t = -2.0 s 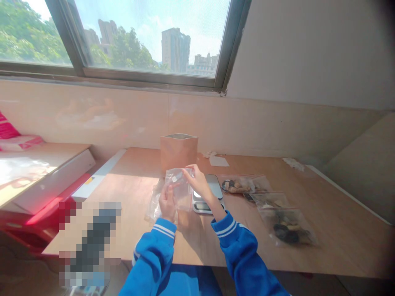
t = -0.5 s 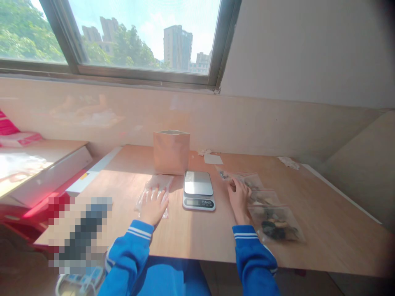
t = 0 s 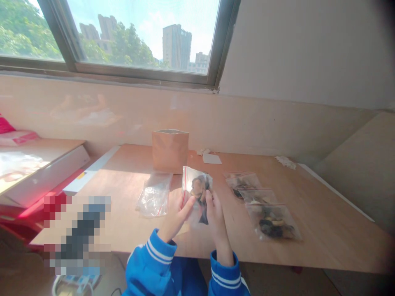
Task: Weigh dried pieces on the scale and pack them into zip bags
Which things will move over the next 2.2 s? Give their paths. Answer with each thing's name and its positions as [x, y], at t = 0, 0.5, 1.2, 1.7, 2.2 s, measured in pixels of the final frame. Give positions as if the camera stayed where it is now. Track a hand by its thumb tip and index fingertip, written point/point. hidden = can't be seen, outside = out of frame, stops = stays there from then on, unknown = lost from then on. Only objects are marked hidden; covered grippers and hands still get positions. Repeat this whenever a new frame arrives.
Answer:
clear zip bag with red seal: [197, 191] [184, 189] [183, 191] [191, 192] [169, 175]
bunch of tan and black dried slices: [199, 188] hidden hidden [187, 189] [168, 181]
left hand: [193, 197]/[194, 202] [195, 205]/[193, 202] [188, 199]/[188, 208] [170, 190]/[182, 192] [159, 173]/[167, 172]
right hand: [208, 191]/[204, 190] [191, 195]/[191, 195] [199, 198]/[197, 203] [209, 190]/[206, 197] [173, 173]/[171, 171]

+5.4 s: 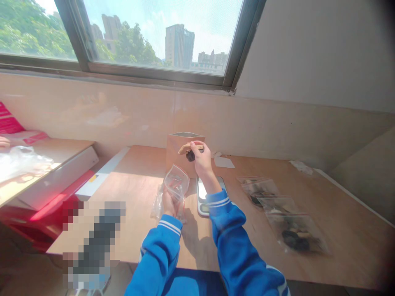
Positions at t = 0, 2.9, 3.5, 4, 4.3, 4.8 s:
clear zip bag with red seal: [176, 187] [174, 189] [173, 190] [175, 190] [175, 189] [190, 189]
dark dried piece: hidden [183, 192] [190, 134] [185, 136] hidden hidden
left hand: [169, 182]/[175, 179] [165, 183]/[172, 178] [164, 182]/[172, 179] [165, 182]/[172, 178] [166, 182]/[174, 178] [186, 185]/[184, 178]
right hand: [191, 141]/[193, 143] [180, 198]/[180, 200] [190, 132]/[186, 133] [189, 137]/[185, 137] [189, 146]/[186, 142] [209, 172]/[204, 171]

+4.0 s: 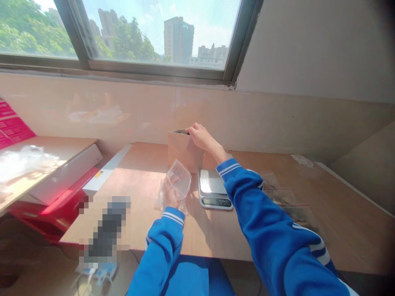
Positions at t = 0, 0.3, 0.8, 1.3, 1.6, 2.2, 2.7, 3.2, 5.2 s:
clear zip bag with red seal: [177, 184] [177, 184] [192, 183] [176, 194] [176, 191] [182, 198] stops
clear zip bag with red seal: [304, 218] [304, 218] [304, 218] [306, 225] [313, 228] [239, 240] [222, 236] [213, 221] [221, 217]
left hand: [168, 177]/[174, 173] [169, 177]/[176, 173] [188, 179]/[186, 173] [168, 190]/[163, 177] [184, 199]/[184, 190] [201, 195]/[206, 199] [196, 196]/[197, 199] [197, 202]/[201, 205] [194, 198]/[199, 204]
right hand: [190, 132]/[186, 133] [191, 141]/[187, 137] [211, 166]/[206, 166] [271, 217]/[284, 212] [293, 220]/[290, 217] [217, 214]/[207, 215] [202, 206]/[198, 205] [201, 203]/[200, 207] [199, 209]/[199, 197]

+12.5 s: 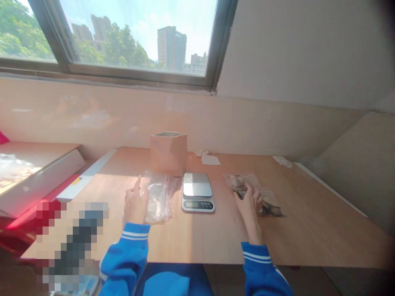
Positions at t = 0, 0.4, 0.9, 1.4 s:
clear zip bag with red seal: [266, 204] [266, 202] [190, 205] [177, 205]
left hand: [147, 187]/[142, 176] [165, 200]/[166, 194] [176, 193]/[187, 199] [178, 204]/[177, 208]
right hand: [236, 191]/[242, 186] [257, 205]/[254, 198] [202, 211]/[190, 210] [185, 216]/[181, 214]

